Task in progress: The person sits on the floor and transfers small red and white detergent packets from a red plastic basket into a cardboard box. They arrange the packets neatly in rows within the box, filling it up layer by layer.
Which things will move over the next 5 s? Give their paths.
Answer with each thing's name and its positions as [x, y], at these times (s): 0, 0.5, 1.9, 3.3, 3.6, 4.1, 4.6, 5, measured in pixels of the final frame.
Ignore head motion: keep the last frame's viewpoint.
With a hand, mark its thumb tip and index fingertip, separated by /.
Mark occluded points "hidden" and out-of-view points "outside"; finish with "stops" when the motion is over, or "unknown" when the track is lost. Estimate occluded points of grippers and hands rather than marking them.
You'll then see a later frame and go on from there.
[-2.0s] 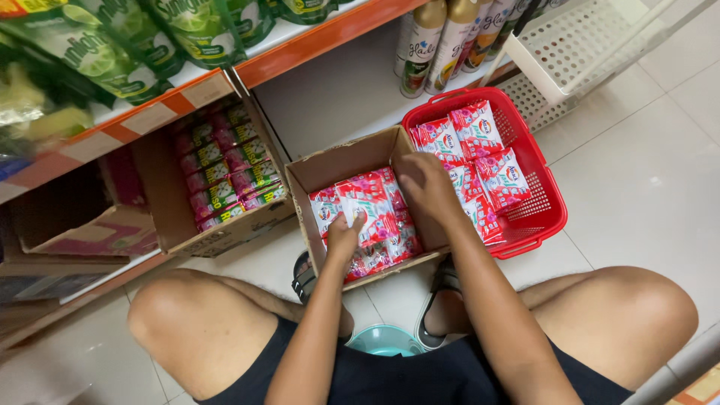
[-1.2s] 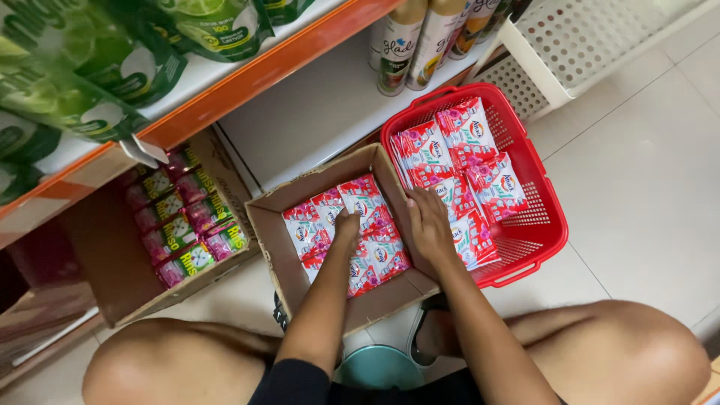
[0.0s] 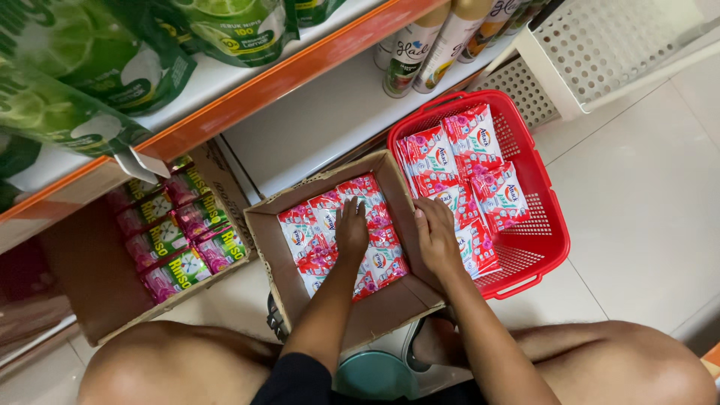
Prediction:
red and white detergent packet: [476, 249] [476, 249] [476, 249] [421, 189] [352, 274] [328, 266] [343, 259] [328, 279]
left hand: [363, 221]/[361, 204] [370, 223]/[365, 206] [396, 298]/[391, 294] [373, 301]/[360, 271] [334, 302]/[300, 266] [320, 287]/[315, 277] [263, 298]/[253, 293] [237, 287]/[256, 280]
right hand: [419, 214]/[414, 204] [420, 214]/[415, 204] [481, 193]/[475, 190] [455, 192]/[459, 171] [379, 259]/[367, 239] [350, 248]/[354, 231] [357, 241]/[358, 230] [334, 264]/[331, 251]

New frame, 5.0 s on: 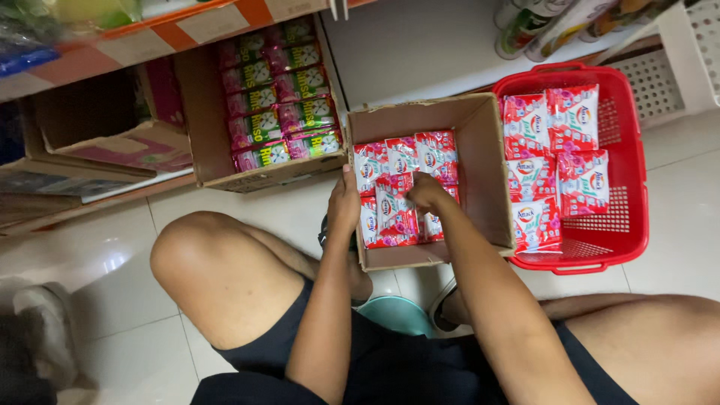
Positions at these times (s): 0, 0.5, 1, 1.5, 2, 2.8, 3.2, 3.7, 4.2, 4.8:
red and white detergent packet: [396, 209] [386, 219] [387, 216] [387, 217] [383, 219] [397, 225] stops
left hand: [348, 162]/[351, 174] [346, 153]/[347, 162] [346, 153]/[347, 162] [346, 153]/[348, 162] [346, 153]/[347, 162] [380, 187]/[372, 169] [462, 240]/[465, 231] [480, 223]/[477, 218] [457, 196]/[460, 190] [448, 187]/[452, 180]
right hand: [405, 198]/[404, 186] [392, 215]/[393, 211] [389, 213]/[398, 212] [397, 209]/[401, 205] [381, 224]/[380, 209] [449, 189]/[447, 173] [512, 204]/[514, 191] [540, 179]/[539, 171] [596, 171]/[611, 173] [593, 192]/[604, 203]

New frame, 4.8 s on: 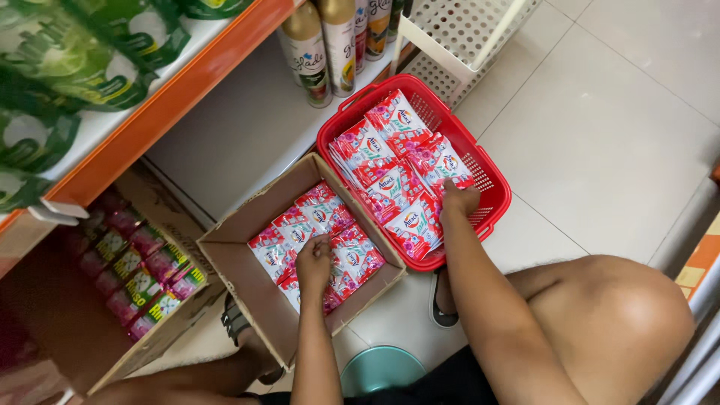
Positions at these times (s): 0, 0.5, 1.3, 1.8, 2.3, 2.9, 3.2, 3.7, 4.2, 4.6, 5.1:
red and white detergent packet: [440, 164] [421, 137] [315, 246] [312, 252] [315, 266] [324, 278] [323, 281] [326, 280] [328, 280] [328, 284] [333, 290]
left hand: [326, 247]/[328, 237] [298, 244]/[301, 236] [304, 254]/[298, 249] [291, 253]/[286, 247] [302, 256]/[279, 237] [318, 264]/[312, 257] [320, 267]/[316, 260] [316, 268]/[314, 266] [326, 272]/[323, 275] [340, 277]/[331, 272] [344, 251]/[342, 241]
right hand: [440, 181]/[454, 184] [424, 145]/[442, 130] [310, 231]/[310, 209] [311, 226]/[309, 213] [311, 244]/[306, 233] [312, 192]/[313, 173] [321, 203]/[327, 171] [317, 201]/[324, 172] [318, 203]/[324, 173] [323, 202]/[328, 175] [358, 185]/[356, 180]

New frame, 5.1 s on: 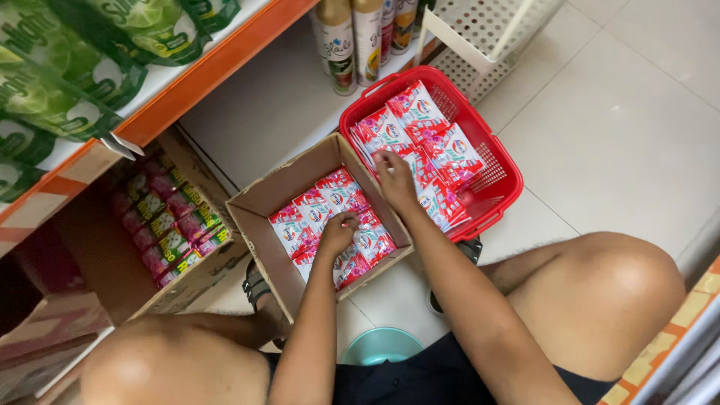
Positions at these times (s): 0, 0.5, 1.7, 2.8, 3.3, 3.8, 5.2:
red and white detergent packet: [440, 205] [428, 207] [396, 181] [334, 217] [362, 236] [363, 238] [371, 233]
left hand: [358, 223]/[357, 215] [359, 224]/[360, 218] [375, 194]/[360, 165] [330, 211]/[320, 212] [353, 232]/[346, 233] [363, 229]/[351, 231] [354, 226]/[360, 221]
right hand: [375, 155]/[374, 153] [439, 199]/[449, 189] [401, 166]/[401, 146] [365, 176]/[370, 164] [365, 175]/[369, 165] [361, 177]/[367, 166] [364, 175]/[373, 166]

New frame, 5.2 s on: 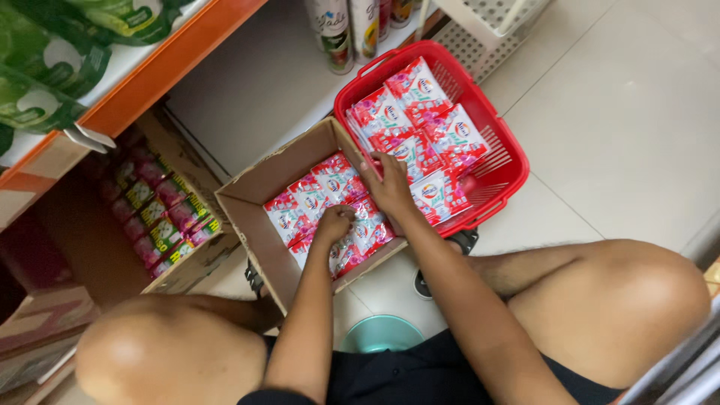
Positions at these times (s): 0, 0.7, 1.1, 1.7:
left hand: [351, 217]/[358, 212] [346, 185]/[350, 179] [350, 189]/[353, 184] [336, 183]/[340, 177]
right hand: [361, 166]/[370, 155] [418, 162]/[430, 153] [417, 166]/[434, 150] [432, 148]/[436, 146]

